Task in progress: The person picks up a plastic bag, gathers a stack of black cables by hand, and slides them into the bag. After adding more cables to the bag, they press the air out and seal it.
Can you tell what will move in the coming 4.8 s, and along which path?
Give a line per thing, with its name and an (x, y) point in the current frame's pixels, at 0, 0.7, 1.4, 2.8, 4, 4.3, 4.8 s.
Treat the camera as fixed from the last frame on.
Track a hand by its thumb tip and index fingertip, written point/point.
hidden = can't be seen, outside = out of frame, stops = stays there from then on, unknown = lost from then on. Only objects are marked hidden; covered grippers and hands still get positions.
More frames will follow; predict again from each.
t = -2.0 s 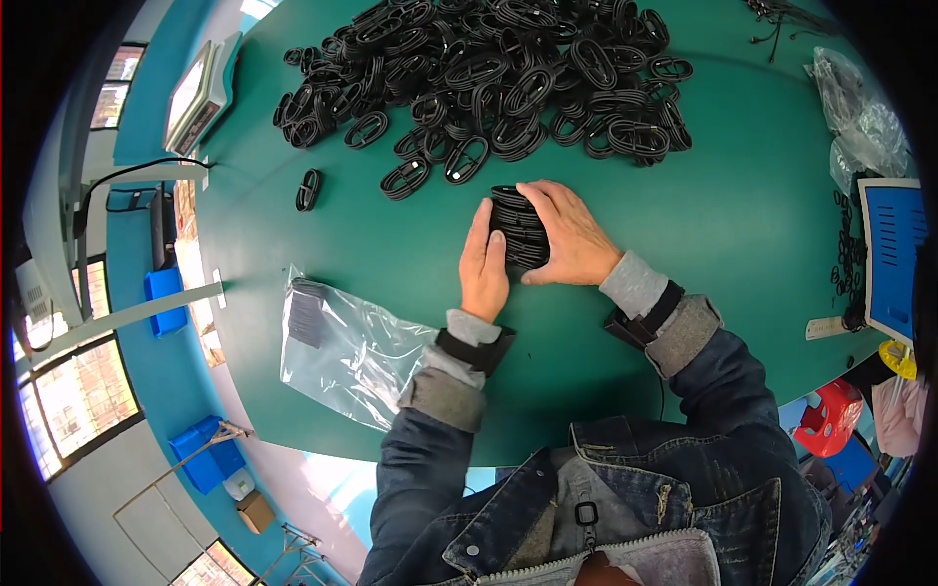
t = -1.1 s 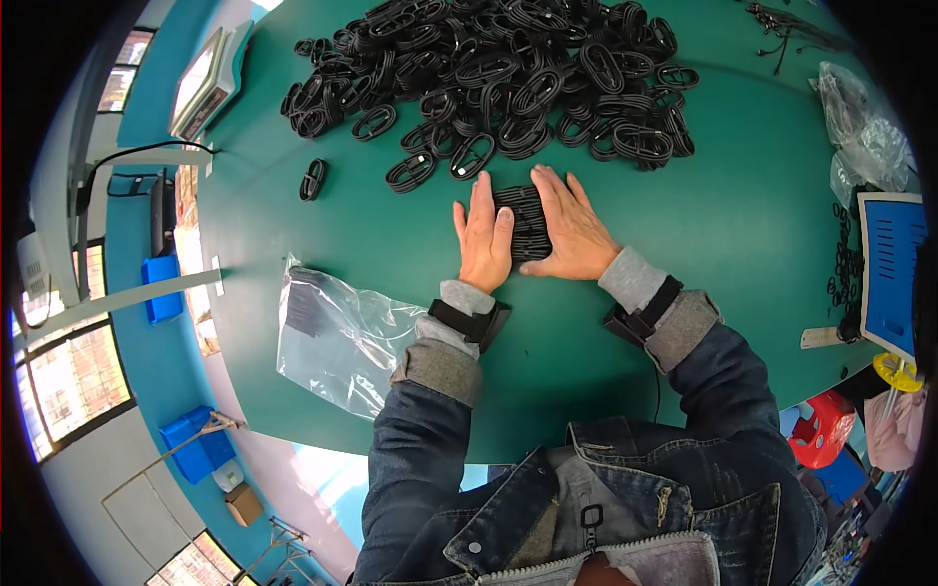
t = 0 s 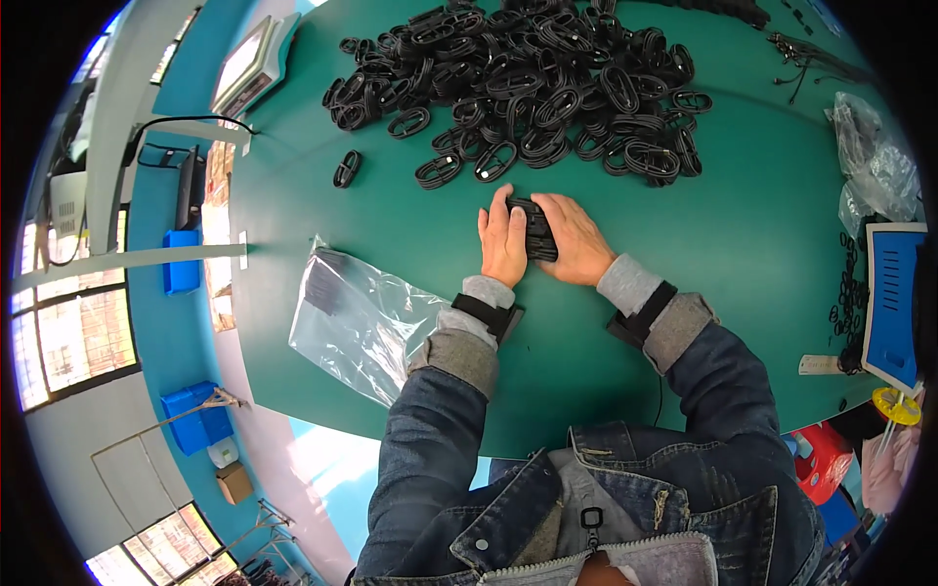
clear plastic bag: (363, 319) (363, 319) (361, 325) (359, 340) (348, 333) stops
stack of coiled black cables: (533, 230) (551, 257) (419, 390) (332, 333) (311, 314) (301, 309) (301, 309)
left hand: (521, 211)/(511, 187) (456, 282)/(438, 255) (403, 400)/(398, 398) (418, 424)/(408, 426) (421, 424)/(419, 431) (412, 424)/(410, 430) (395, 438)/(383, 445)
right hand: (542, 259)/(538, 198) (553, 284)/(559, 231) (437, 413)/(423, 369) (354, 341)/(338, 321) (324, 340)/(326, 334) (331, 334)/(324, 328) (485, 351)/(493, 347)

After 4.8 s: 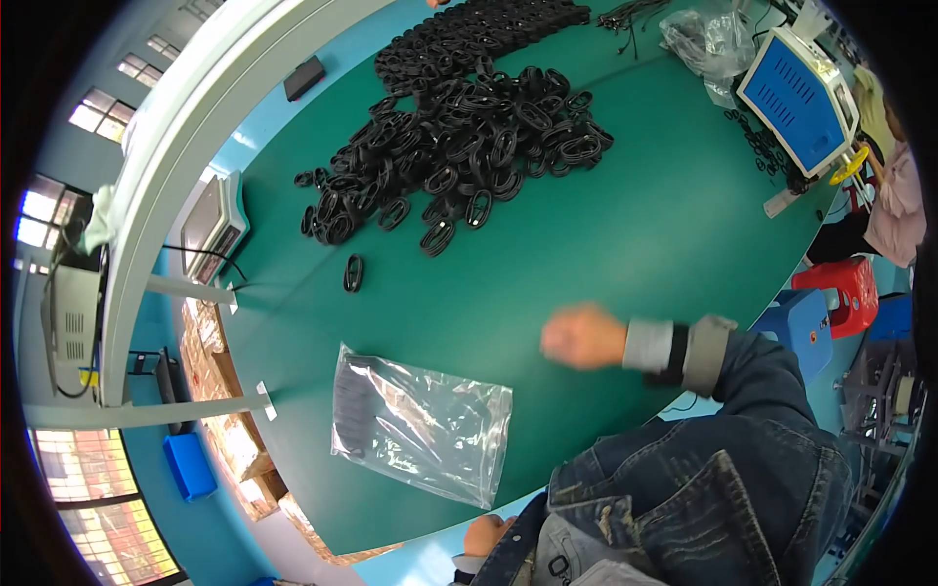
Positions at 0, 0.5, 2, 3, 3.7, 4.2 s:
stack of coiled black cables: hidden hidden (562, 236) (570, 231) (549, 236) (552, 257)
left hand: (503, 507)/(495, 522) (533, 231)/(550, 240) (535, 209)/(556, 207) (553, 216)/(550, 203) (558, 226)/(532, 211) (539, 235)/(539, 226)
right hand: (547, 352)/(550, 348) (569, 217)/(562, 198) (573, 159)/(570, 147) (582, 203)/(581, 196) (568, 192)/(576, 208) (554, 193)/(558, 176)

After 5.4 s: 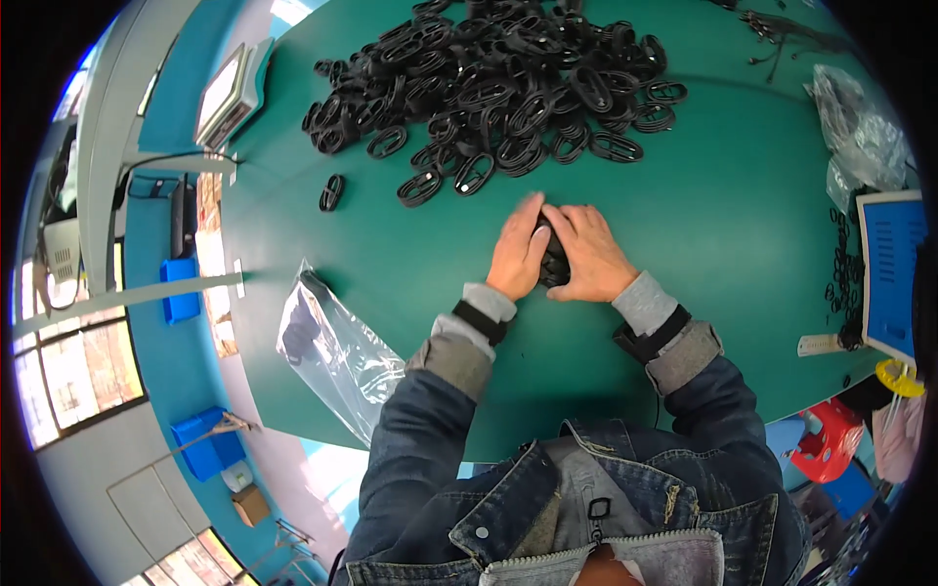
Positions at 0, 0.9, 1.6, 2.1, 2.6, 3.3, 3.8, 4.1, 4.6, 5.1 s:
clear plastic bag: (337, 352) (333, 366) (342, 355) (362, 332) (375, 329) (372, 324) (354, 331) (326, 325) stops
stack of coiled black cables: (553, 252) (544, 351) (349, 329) (354, 309) (357, 306) (350, 298) (330, 299) hidden hidden hidden
stack of coiled black cables: hidden hidden hidden hidden hidden hidden hidden hidden (429, 226) (382, 260)
left hand: (528, 222)/(521, 194) (423, 428)/(386, 397) (386, 433)/(380, 431) (393, 429)/(376, 423) (405, 427)/(404, 430) (404, 424)/(404, 428) (387, 425)/(389, 438) (404, 324)/(408, 351) (415, 220)/(429, 216) (368, 238)/(382, 234)
right hand: (555, 288)/(554, 205) (530, 381)/(535, 327) (354, 351)/(341, 317) (350, 335)/(354, 291) (365, 364)/(360, 344) (358, 336)/(358, 326) (417, 385)/(409, 378) (479, 190)/(481, 175) (438, 249)/(438, 242) (382, 269)/(380, 247)

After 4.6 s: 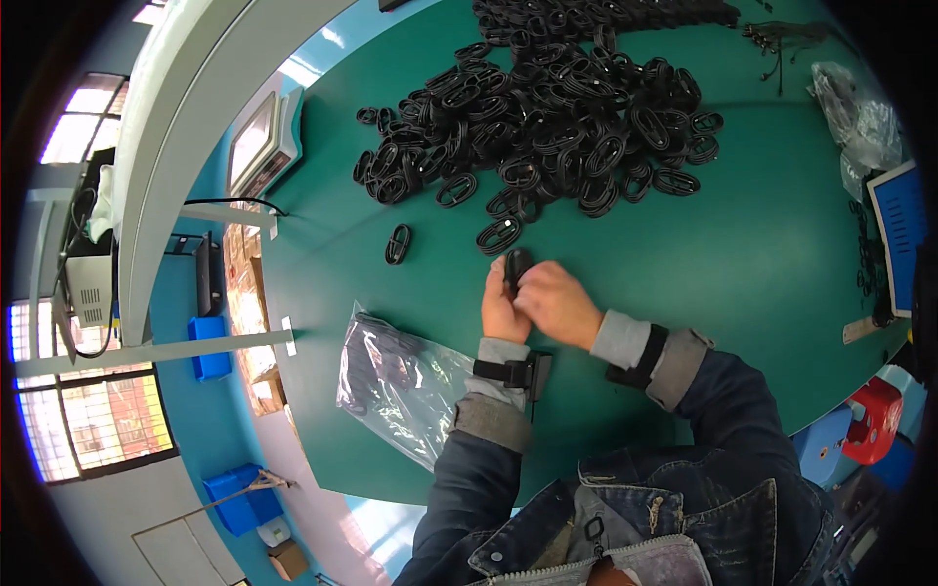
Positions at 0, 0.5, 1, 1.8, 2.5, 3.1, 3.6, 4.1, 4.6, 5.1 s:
stack of coiled black cables: (516, 272) (468, 309) (461, 307) (460, 305) (468, 303) (488, 310) (532, 338) (514, 342) (565, 341) (559, 338)
left hand: (501, 267)/(512, 263) (450, 287)/(463, 283) (435, 279)/(456, 274) (438, 279)/(470, 270) (445, 286)/(471, 273) (472, 284)/(484, 273) (548, 317)/(543, 306) (508, 306)/(511, 305) (555, 313)/(551, 314) (534, 314)/(527, 315)
right hand: (529, 295)/(528, 287) (471, 318)/(468, 296) (489, 275)/(486, 257) (469, 317)/(445, 313) (496, 301)/(485, 297) (543, 242)/(547, 211) (575, 325)/(588, 307) (553, 311)/(567, 272) (562, 347)/(583, 305) (557, 362)/(582, 308)

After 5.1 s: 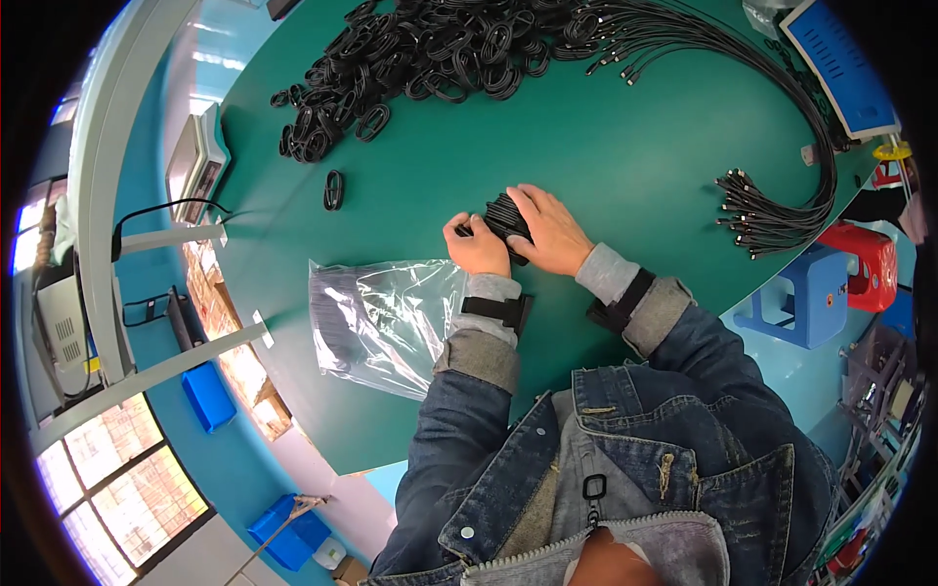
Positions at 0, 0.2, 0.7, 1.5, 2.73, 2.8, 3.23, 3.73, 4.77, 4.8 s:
clear plastic bag: (381, 325) (381, 325) (381, 325) (381, 325) (402, 313) (396, 315) (402, 311) (381, 329) stops
stack of coiled black cables: (506, 226) (507, 230) (507, 235) (514, 236) (510, 231) (505, 234) (492, 363) (405, 364) (365, 341) (366, 341)
left hand: (474, 211)/(468, 216) (467, 213)/(465, 216) (463, 242)/(479, 237) (491, 228)/(482, 204) (487, 355)/(454, 343) (482, 375)/(451, 366) (462, 394)/(455, 395) (460, 392)/(451, 393) (475, 387)/(466, 389) (474, 387)/(466, 389)
right hand: (512, 249)/(517, 188) (520, 265)/(514, 193) (526, 270)/(512, 190) (526, 256)/(519, 189) (527, 252)/(507, 201) (526, 254)/(506, 203) (511, 382)/(474, 336) (421, 379)/(379, 340) (386, 358)/(377, 343) (386, 357)/(377, 343)

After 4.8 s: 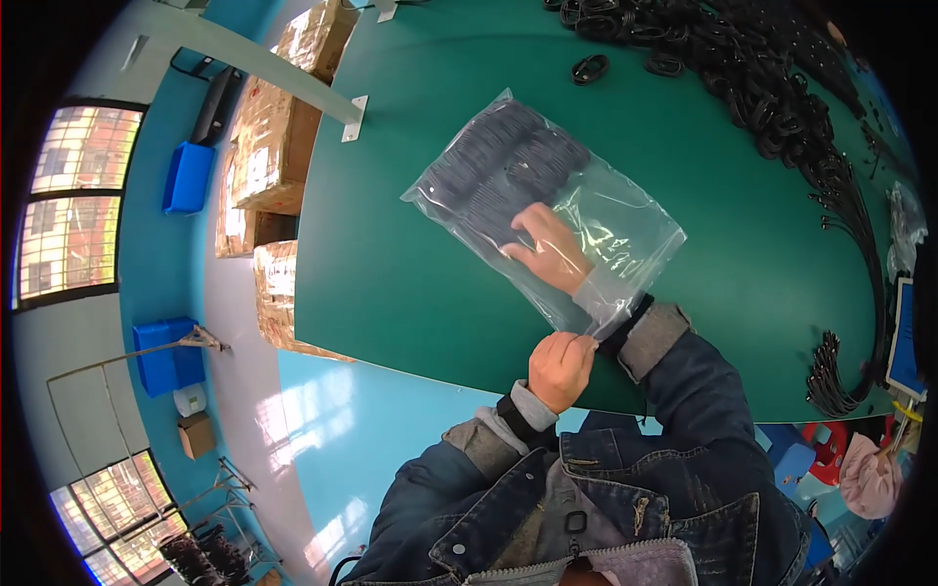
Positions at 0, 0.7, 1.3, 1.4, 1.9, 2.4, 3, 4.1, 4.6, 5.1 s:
clear plastic bag: (542, 208) (537, 209) (545, 207) (548, 206) (543, 211) (636, 160) stops
small bunch of coiled black cables: hidden hidden hidden hidden hidden (764, 182) (733, 224) (751, 210) (722, 184) (714, 171)
left hand: (591, 346)/(591, 343) (579, 345)/(577, 343) (573, 347)/(574, 345) (570, 346)/(571, 344) (549, 343)/(539, 344) (743, 180)/(738, 190) (730, 198)/(732, 212) (744, 194)/(739, 189) (714, 140)/(723, 148) (701, 141)/(700, 140)
right hand: (506, 247)/(513, 226) (534, 223)/(535, 205) (503, 247)/(507, 208) (493, 248)/(498, 208) (688, 252)/(693, 243) (753, 197)/(767, 173) (752, 231)/(750, 194) (744, 226)/(762, 204) (757, 204)/(772, 172) (738, 187)/(737, 165)

